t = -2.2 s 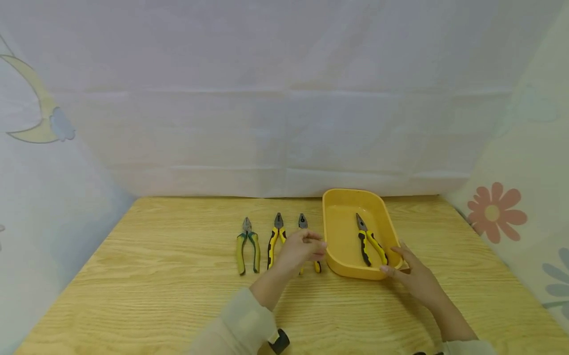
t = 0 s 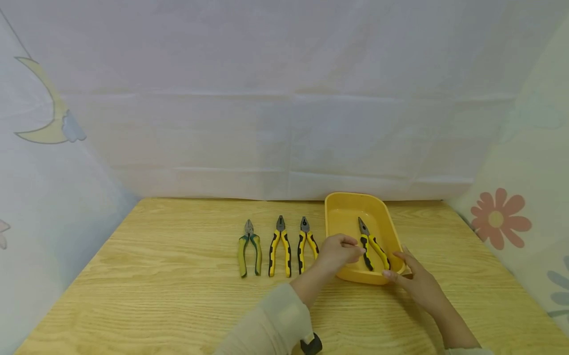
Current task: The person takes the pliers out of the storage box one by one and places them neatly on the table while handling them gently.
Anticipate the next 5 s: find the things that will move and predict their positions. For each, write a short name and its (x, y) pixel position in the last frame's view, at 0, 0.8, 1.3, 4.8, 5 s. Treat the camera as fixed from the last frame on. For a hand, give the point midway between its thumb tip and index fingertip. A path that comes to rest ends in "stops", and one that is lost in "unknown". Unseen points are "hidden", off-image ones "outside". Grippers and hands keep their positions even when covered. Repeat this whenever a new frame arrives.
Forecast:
left hand: (369, 248) (380, 250) (381, 253) unknown

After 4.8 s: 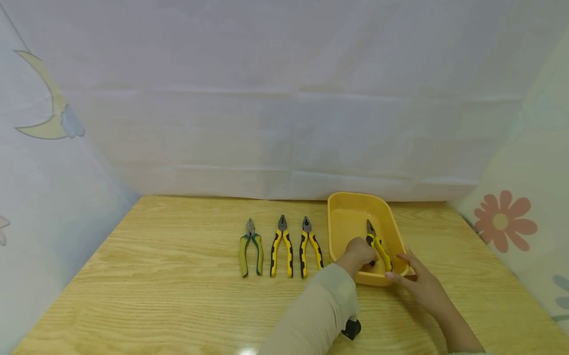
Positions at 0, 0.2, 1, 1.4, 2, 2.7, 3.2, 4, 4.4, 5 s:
yellow and black needle-nose pliers: hidden (376, 240) (369, 221) (380, 209) (385, 214) (371, 220) (364, 224) (336, 228) (328, 230) (309, 230)

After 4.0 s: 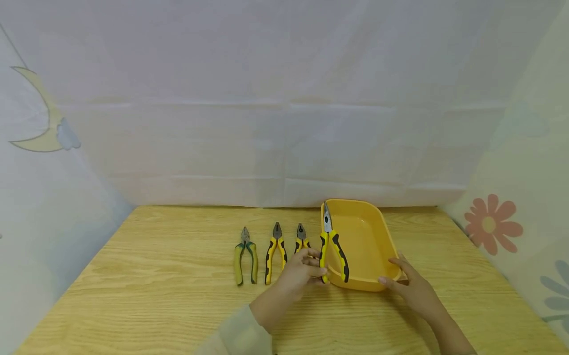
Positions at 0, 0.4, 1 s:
yellow and black needle-nose pliers: (329, 234) (321, 236) (302, 236)
left hand: (332, 263) (323, 265) (303, 264)

